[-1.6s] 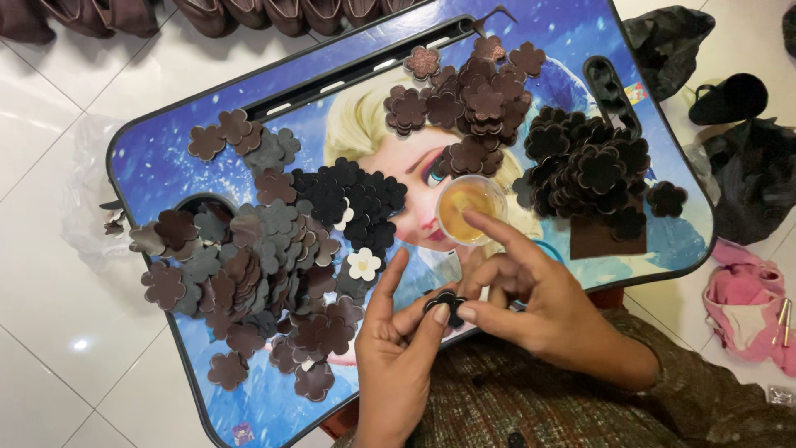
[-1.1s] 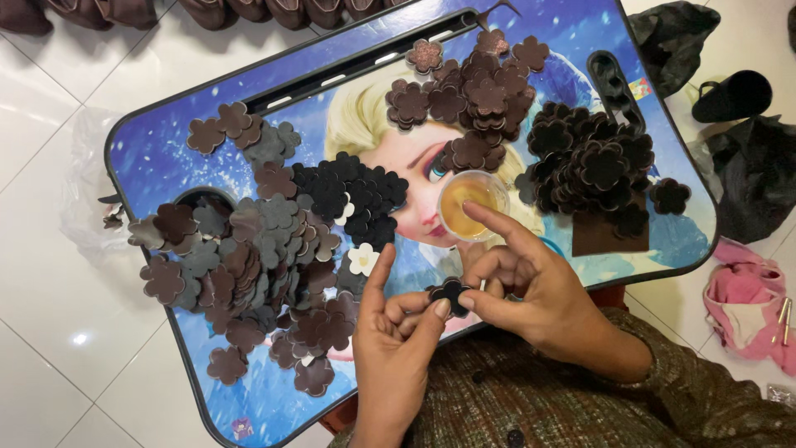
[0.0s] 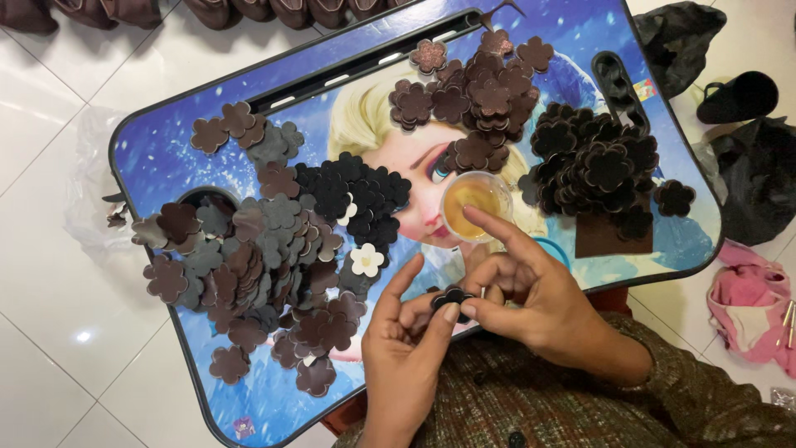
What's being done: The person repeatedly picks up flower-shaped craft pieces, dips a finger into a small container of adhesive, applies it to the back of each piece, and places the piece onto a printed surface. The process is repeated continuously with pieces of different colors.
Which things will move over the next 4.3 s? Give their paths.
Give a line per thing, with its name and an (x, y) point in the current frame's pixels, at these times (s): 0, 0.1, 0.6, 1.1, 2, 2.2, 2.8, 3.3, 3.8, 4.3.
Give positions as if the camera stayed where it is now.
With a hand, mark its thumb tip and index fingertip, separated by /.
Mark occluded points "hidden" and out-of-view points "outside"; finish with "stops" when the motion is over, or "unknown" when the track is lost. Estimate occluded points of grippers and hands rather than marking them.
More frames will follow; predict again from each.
black layered flower piece: (453, 301) (450, 301) (453, 302) (484, 287) (615, 163) stops
black flower piece with white back: (366, 259) (366, 259) (366, 259) (366, 259) (366, 259) (366, 260) (377, 265) (414, 282) (411, 281) (430, 282)
left hand: (452, 312)/(418, 260) (451, 309)/(418, 260) (452, 311)/(416, 263) (444, 307)/(404, 259) (379, 271)/(346, 237) (374, 270)/(348, 239) (357, 282)/(362, 256) (397, 292)/(398, 280) (409, 290)/(385, 258) (414, 292)/(390, 247)
right hand: (471, 313)/(469, 214) (470, 314)/(467, 217) (476, 309)/(479, 214) (499, 301)/(510, 201) (620, 185)/(723, 96) (571, 213)/(665, 118) (478, 269)/(477, 223) (457, 258)/(473, 205) (469, 277)/(494, 234) (468, 301)/(446, 278)

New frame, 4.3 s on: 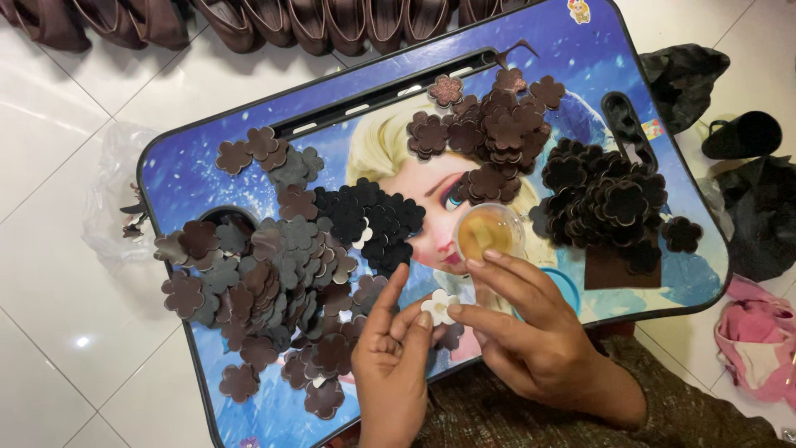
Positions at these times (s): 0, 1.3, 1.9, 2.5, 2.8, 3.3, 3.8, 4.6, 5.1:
black flower piece with white back: (440, 307) (465, 346) (463, 328) (457, 335) (479, 336) (484, 347) (478, 322) (469, 333) (468, 335)
brown flower piece: hidden (372, 298) (372, 298) (374, 296) (401, 312) (463, 351) (456, 330) (463, 330) (464, 331)
left hand: (424, 317)/(402, 271) (447, 337)/(417, 281) (398, 313)/(384, 301) (395, 317)/(384, 308) (382, 325)/(380, 324) (445, 351)/(444, 349) (445, 330)/(448, 310) (432, 329)/(455, 310) (444, 334)/(456, 311)
right hand: (479, 329)/(459, 307) (484, 341)/(481, 299) (489, 334)/(496, 272) (486, 342)/(495, 271) (505, 338)/(511, 257) (506, 346)/(495, 259) (501, 322)/(503, 240) (491, 342)/(498, 243) (486, 341)/(489, 245)

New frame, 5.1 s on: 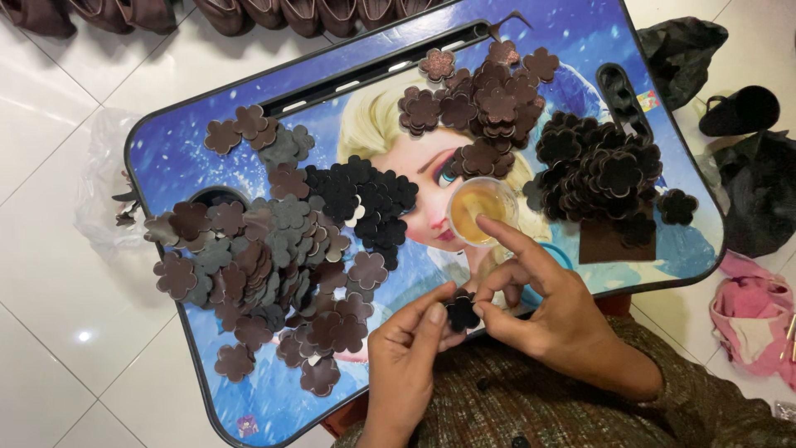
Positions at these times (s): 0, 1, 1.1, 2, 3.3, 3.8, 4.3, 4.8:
black flower piece with white back: (463, 311) (451, 306) (450, 308) (454, 311) (468, 305) (468, 307) (487, 309) (499, 315)
left hand: (438, 310)/(451, 289) (449, 316)/(439, 283) (447, 317)/(437, 286) (446, 311)/(435, 280) (472, 341)/(442, 281) (461, 324)/(442, 283) (487, 335)/(458, 274) (494, 333)/(468, 277)
right hand: (480, 316)/(483, 220) (476, 312)/(484, 219) (479, 304)/(487, 216) (472, 312)/(476, 222) (479, 304)/(484, 219) (478, 319)/(476, 230) (500, 311)/(495, 230) (517, 316)/(507, 228)

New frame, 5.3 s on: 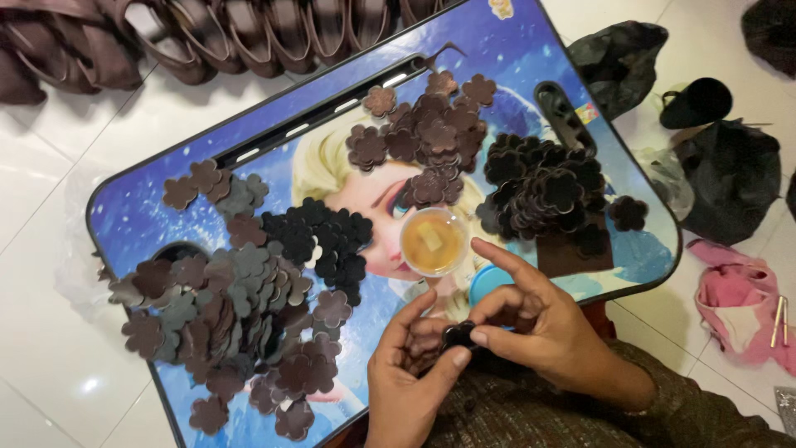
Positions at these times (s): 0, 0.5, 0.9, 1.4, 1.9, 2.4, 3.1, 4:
black flower piece with white back: (461, 336) (460, 338) (533, 267) (560, 191) stops
left hand: (459, 350)/(430, 297) (453, 340)/(431, 298) (327, 327)/(313, 312) (319, 245)/(296, 224) (360, 292)/(337, 252) (327, 294)/(311, 277) (329, 285)/(321, 277) (317, 305)/(310, 293)
right hand: (480, 338)/(477, 248) (477, 344)/(478, 250) (551, 274)/(597, 198) (470, 284)/(466, 248) (435, 283)/(432, 236) (433, 306)/(444, 255) (455, 348)/(462, 299) (444, 318)/(442, 270)

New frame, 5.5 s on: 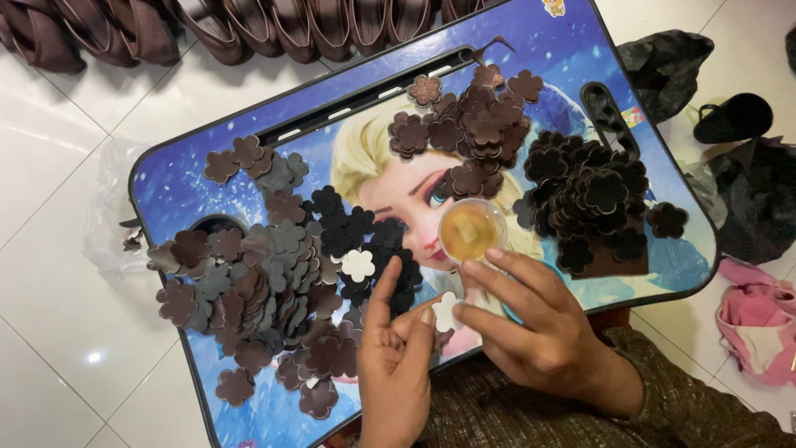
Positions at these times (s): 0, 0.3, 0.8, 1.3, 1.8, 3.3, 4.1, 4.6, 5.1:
black flower piece with white back: (446, 312) (448, 314) (474, 347) (480, 308) (469, 313) (470, 344) (469, 353) (466, 357) (465, 347)
brown flower piece: hidden hidden (376, 314) (376, 314) (371, 314) (458, 339) (462, 351) (462, 353) hidden
left hand: (427, 316)/(394, 265) (426, 317)/(395, 266) (456, 331)/(432, 275) (375, 321)/(351, 310) (379, 317)/(353, 291) (422, 328)/(456, 310) (426, 330)/(437, 295) (448, 338)/(436, 294) (461, 354)/(421, 290)
right hand: (484, 323)/(460, 309) (490, 336)/(462, 321) (491, 337)/(487, 292) (507, 312)/(515, 251) (498, 317)/(506, 255) (491, 337)/(468, 246) (485, 347)/(452, 251) (482, 349)/(448, 251) (494, 340)/(484, 243)

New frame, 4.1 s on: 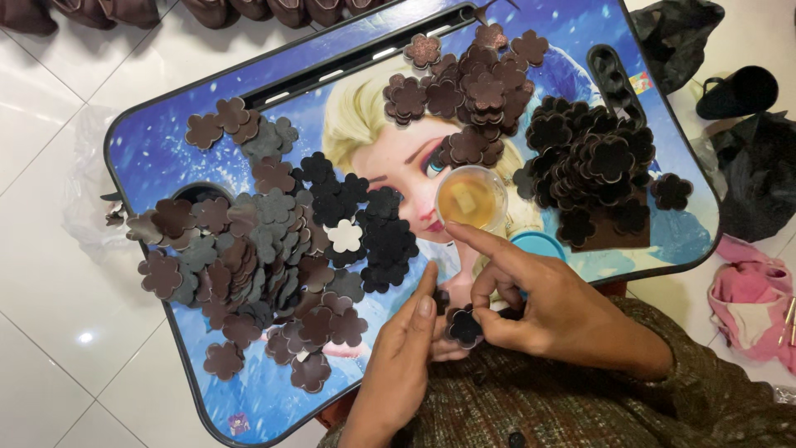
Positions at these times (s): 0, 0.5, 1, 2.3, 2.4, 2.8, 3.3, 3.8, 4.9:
black flower piece with white back: (465, 326) (463, 329) (461, 320) (462, 304) (462, 303) (462, 305) (464, 309) (481, 306) (607, 154)
left hand: (422, 302)/(432, 269) (444, 311)/(432, 267) (457, 327)/(416, 263) (448, 315)/(384, 253) (449, 315)/(384, 253) (458, 310)/(394, 248) (458, 313)/(397, 249) (474, 326)/(411, 256) (311, 304)/(298, 286)
right hand: (482, 319)/(450, 220) (479, 321)/(446, 220) (492, 312)/(483, 212) (476, 311)/(474, 211) (476, 312)/(473, 210) (475, 319)/(473, 215) (482, 312)/(485, 210) (494, 314)/(488, 216) (557, 228)/(594, 164)

